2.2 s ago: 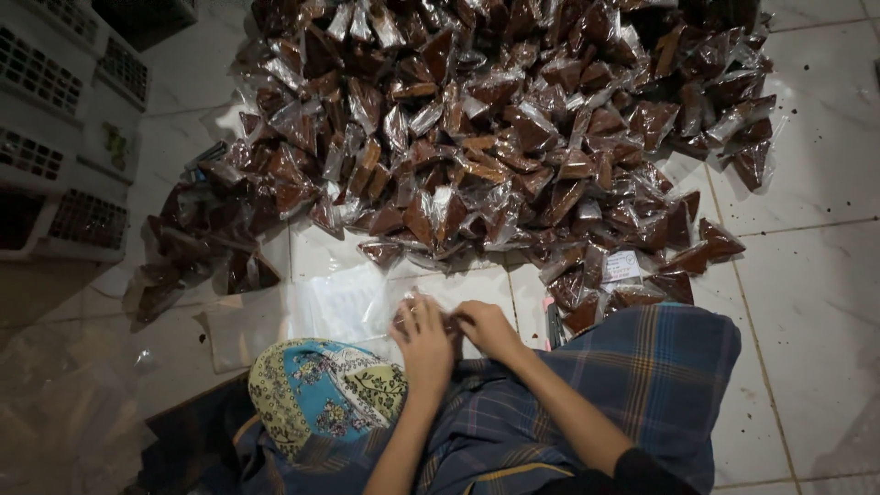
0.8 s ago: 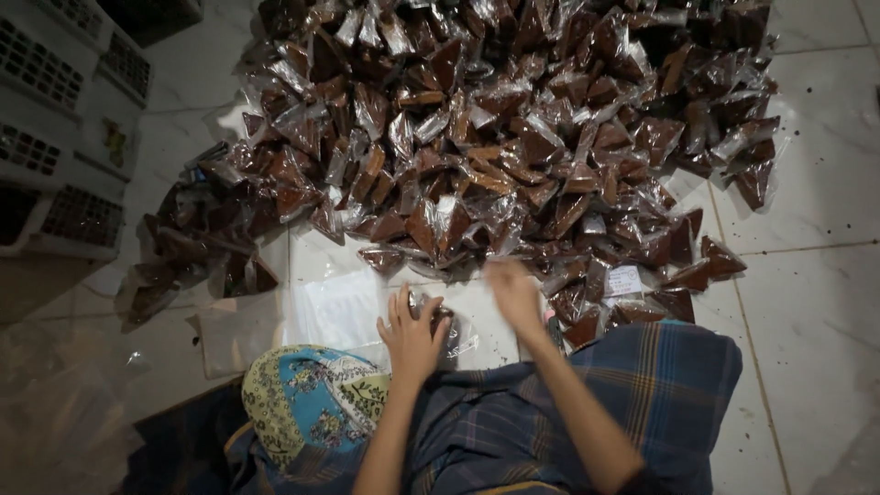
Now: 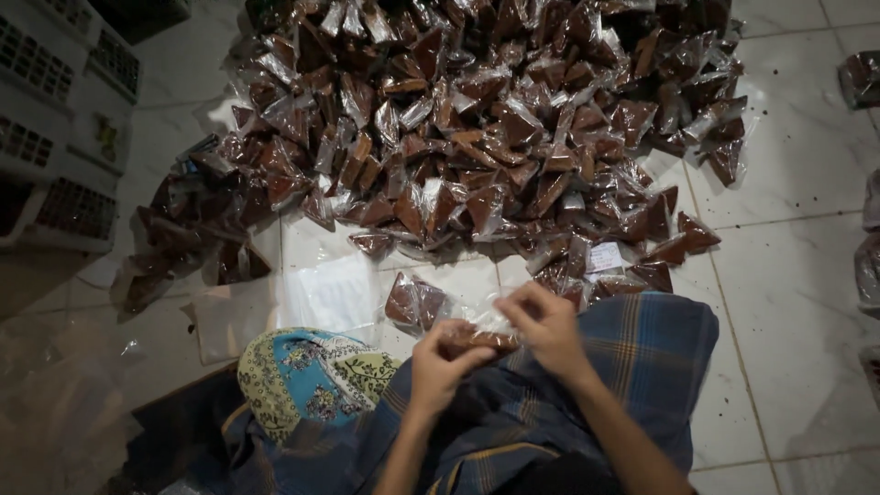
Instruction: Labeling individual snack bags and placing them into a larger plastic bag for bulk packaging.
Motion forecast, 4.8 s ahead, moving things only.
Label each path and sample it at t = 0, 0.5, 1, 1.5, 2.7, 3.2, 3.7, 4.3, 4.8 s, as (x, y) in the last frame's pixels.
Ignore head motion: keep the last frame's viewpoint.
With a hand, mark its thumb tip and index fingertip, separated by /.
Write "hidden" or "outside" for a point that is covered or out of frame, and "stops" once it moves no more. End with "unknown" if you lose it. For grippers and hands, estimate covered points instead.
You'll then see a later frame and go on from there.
pink and metal stapler: (540, 314) (540, 314) (540, 314) (540, 314) (492, 312) (510, 287) (524, 292) (542, 300) (542, 300)
wrapped brown triangular snack: (487, 336) (454, 355) (439, 348) (472, 370) (482, 375) (486, 368) (452, 331) (469, 310) (457, 351)
left hand: (492, 356)/(473, 331) (427, 336)/(438, 336) (402, 321)/(408, 324) (454, 346)/(439, 322) (472, 353)/(469, 353) (468, 345)/(474, 341) (463, 359)/(449, 313) (458, 330)/(457, 291) (434, 342)/(433, 335)
right hand: (500, 309)/(502, 311) (507, 323)/(523, 309) (481, 383)/(485, 371) (485, 340)/(472, 353) (510, 279)/(484, 303) (496, 278)/(512, 297) (477, 250)/(482, 233) (458, 331)/(459, 303) (462, 362)/(443, 336)

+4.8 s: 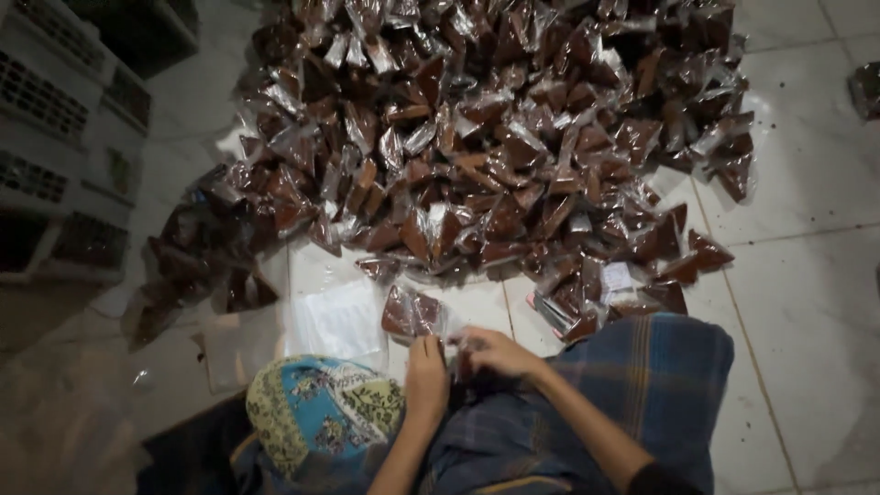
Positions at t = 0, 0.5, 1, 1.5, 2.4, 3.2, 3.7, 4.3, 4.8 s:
clear plastic packing bag: (417, 318) (421, 322) (416, 314) (410, 311) (416, 318) (409, 307) (409, 312) (394, 304) (406, 313)
wrapped brown triangular snack: (465, 357) (464, 346) (453, 334) (430, 321) (417, 312) (417, 316) hidden hidden hidden
wrapped brown triangular snack: hidden hidden hidden hidden hidden (481, 280) (467, 325) (414, 313) (428, 326)
left hand: (441, 349)/(440, 341) (460, 333)/(454, 333) (472, 340)/(468, 337) (456, 354)/(425, 350) (431, 317)/(390, 284) (485, 338)/(470, 307) (468, 351)/(450, 314) (421, 334)/(422, 332) (448, 346)/(443, 310)
right hand: (469, 369)/(450, 343) (466, 338)/(463, 324) (465, 337)/(461, 322) (456, 338)/(455, 323) (449, 351)/(440, 337) (468, 288)/(489, 268) (463, 336)/(481, 316) (469, 345)/(468, 344) (621, 277)/(649, 270)

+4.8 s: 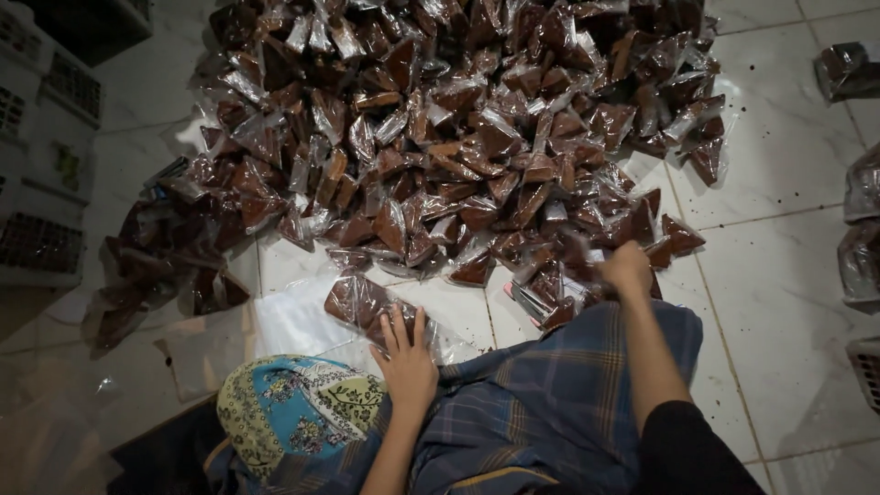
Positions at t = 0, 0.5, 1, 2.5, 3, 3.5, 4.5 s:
clear plastic packing bag: (382, 313) (379, 305) (369, 295) (368, 296) (363, 293) (378, 304) (392, 314)
wrapped brown triangular snack: (406, 325) (404, 311) (393, 303) hidden hidden hidden hidden
white paper label: (595, 258) (605, 258) (594, 241) (374, 305) (382, 312) (382, 312) (417, 320)
wrapped brown triangular snack: hidden hidden hidden (464, 267) (470, 287) (460, 290) (471, 282)
wrapped brown triangular snack: hidden hidden hidden (403, 260) (407, 226) (444, 339) (453, 337)
left hand: (428, 344)/(420, 308) (432, 318)/(414, 287) (422, 318)/(405, 281) (426, 301)/(421, 298) (412, 230)/(412, 221) (454, 339)/(440, 317) (484, 355)/(484, 350)
right hand: (596, 265)/(623, 258) (610, 256)/(626, 245) (616, 252)/(623, 242) (465, 292)/(461, 272) (472, 306)/(478, 287) (468, 299)/(453, 266) (463, 339)/(451, 319)

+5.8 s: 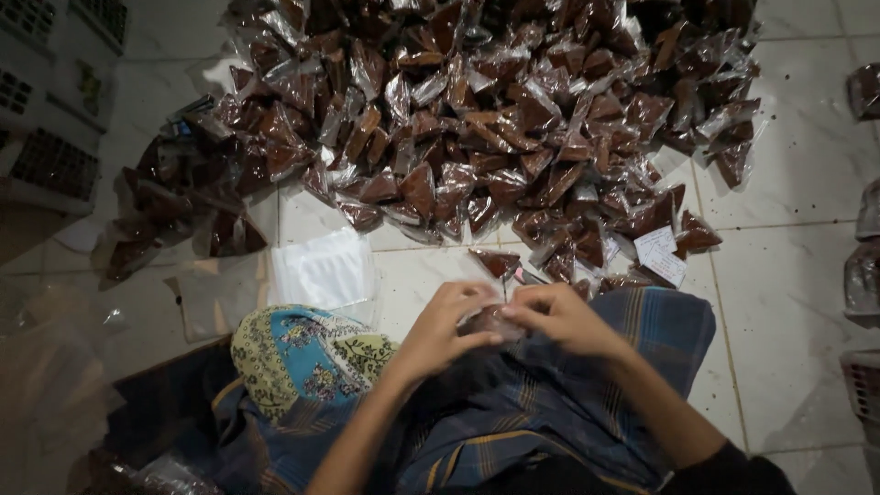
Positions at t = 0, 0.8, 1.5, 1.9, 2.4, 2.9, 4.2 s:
clear plastic packing bag: (490, 322) (500, 323) (516, 311) (501, 307) (269, 333) hidden hidden
pink and metal stapler: (529, 281) (529, 281) (553, 260) (559, 267) (521, 280) hidden (539, 298)
clear plastic packing bag: hidden hidden hidden hidden (317, 258) (317, 258) (416, 285)
left hand: (502, 342)/(496, 309) (505, 301)/(496, 300) (514, 300)/(513, 294) (518, 311)/(521, 292) (362, 331)/(319, 277) unknown
right hand: (505, 314)/(512, 328) (504, 314)/(509, 327) (579, 222)/(546, 245) (554, 265)/(539, 284) (511, 271)/(523, 270) (356, 207)/(350, 183) (451, 306)/(464, 297)

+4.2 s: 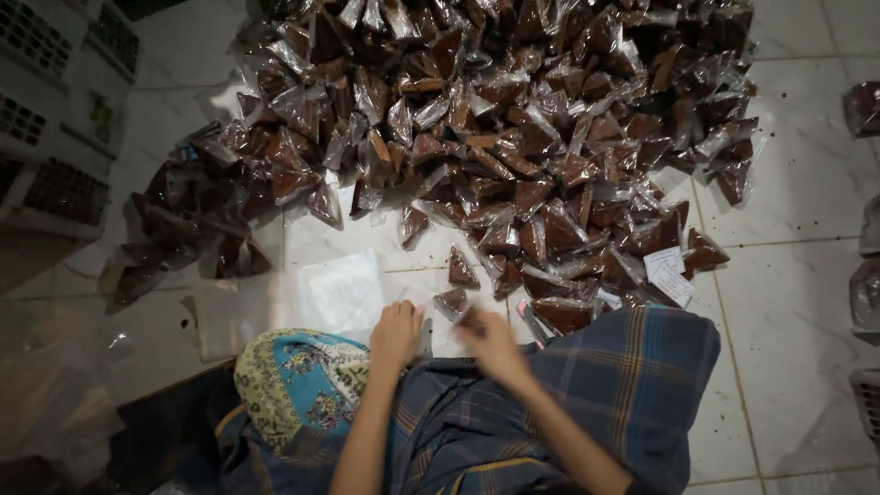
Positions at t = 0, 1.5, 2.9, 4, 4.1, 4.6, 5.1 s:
clear plastic packing bag: (417, 311) (429, 304) (436, 306) (422, 295) (429, 304) (433, 301) (425, 293)
wrapped brown triangular snack: (455, 305) (496, 317) (497, 304) (458, 274) (469, 278) (479, 261) (479, 261)
wrapped brown triangular snack: hidden hidden hidden (484, 266) (484, 266) (493, 286) (480, 317)
left hand: (425, 309)/(411, 317) (444, 332)/(439, 327) (463, 328)/(434, 283) (438, 313)/(435, 304) (471, 319)/(453, 302) (475, 285)/(475, 285) (439, 329)/(439, 303)
right hand: (453, 331)/(466, 322) (462, 315)/(451, 309) (479, 319)/(480, 285) (470, 317)/(473, 304) (501, 295)/(524, 264) (495, 267)/(525, 257) (480, 328)/(481, 293)

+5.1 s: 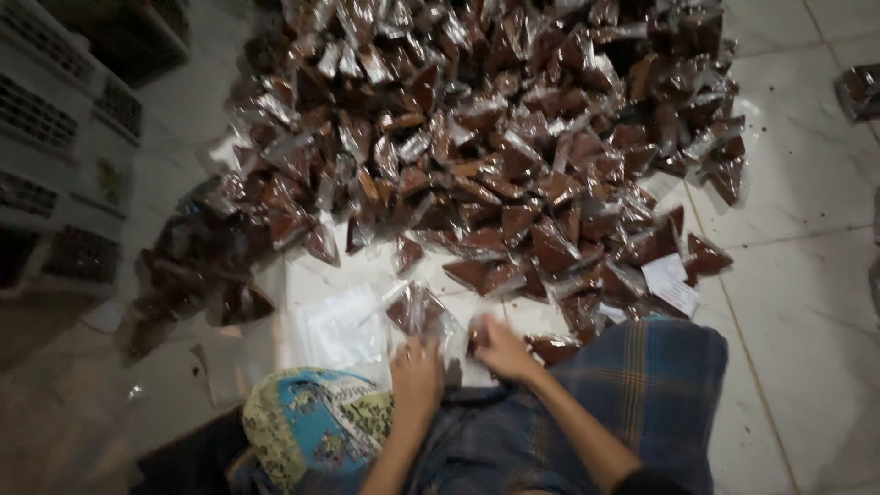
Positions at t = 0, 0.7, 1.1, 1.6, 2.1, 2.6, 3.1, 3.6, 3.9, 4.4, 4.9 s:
clear plastic packing bag: (421, 318) (431, 333) (420, 334) (425, 333) (423, 317) (416, 306) (410, 319) (426, 308) (430, 314) stops
wrapped brown triangular snack: (414, 308) (414, 308) (414, 308) (414, 308) (414, 308) (448, 263) (441, 280) (405, 280) (361, 276) (373, 269) (371, 286)
wrapped brown triangular snack: (478, 338) (460, 343) hidden hidden hidden hidden hidden hidden hidden hidden hidden
wrapped brown triangular snack: hidden (502, 279) (484, 287) (473, 301) (466, 322) (427, 324) (433, 322) (442, 308) stops
white paper label: (674, 293) (674, 293) (674, 293) (674, 293) (674, 293) (674, 293) (685, 262) (474, 322) (469, 328) (474, 325) (481, 328)
left hand: (437, 353)/(435, 327) (472, 347)/(464, 340) (466, 293)/(475, 275) (448, 315)/(437, 304) (472, 353)/(447, 315) (431, 344)/(428, 335) (450, 338)/(443, 304) (475, 348)/(481, 343) (437, 322)/(428, 313) (416, 314)/(408, 289) (418, 317)/(409, 290)
right hand: (479, 349)/(478, 313) (479, 331)/(473, 322) (495, 313)/(506, 288) (463, 315)/(474, 296) (465, 342)/(476, 319) (487, 351)/(484, 346) (692, 283)/(701, 280) (488, 337)/(487, 334) (482, 336)/(485, 335) (486, 335)/(485, 336) (505, 338)/(504, 338)

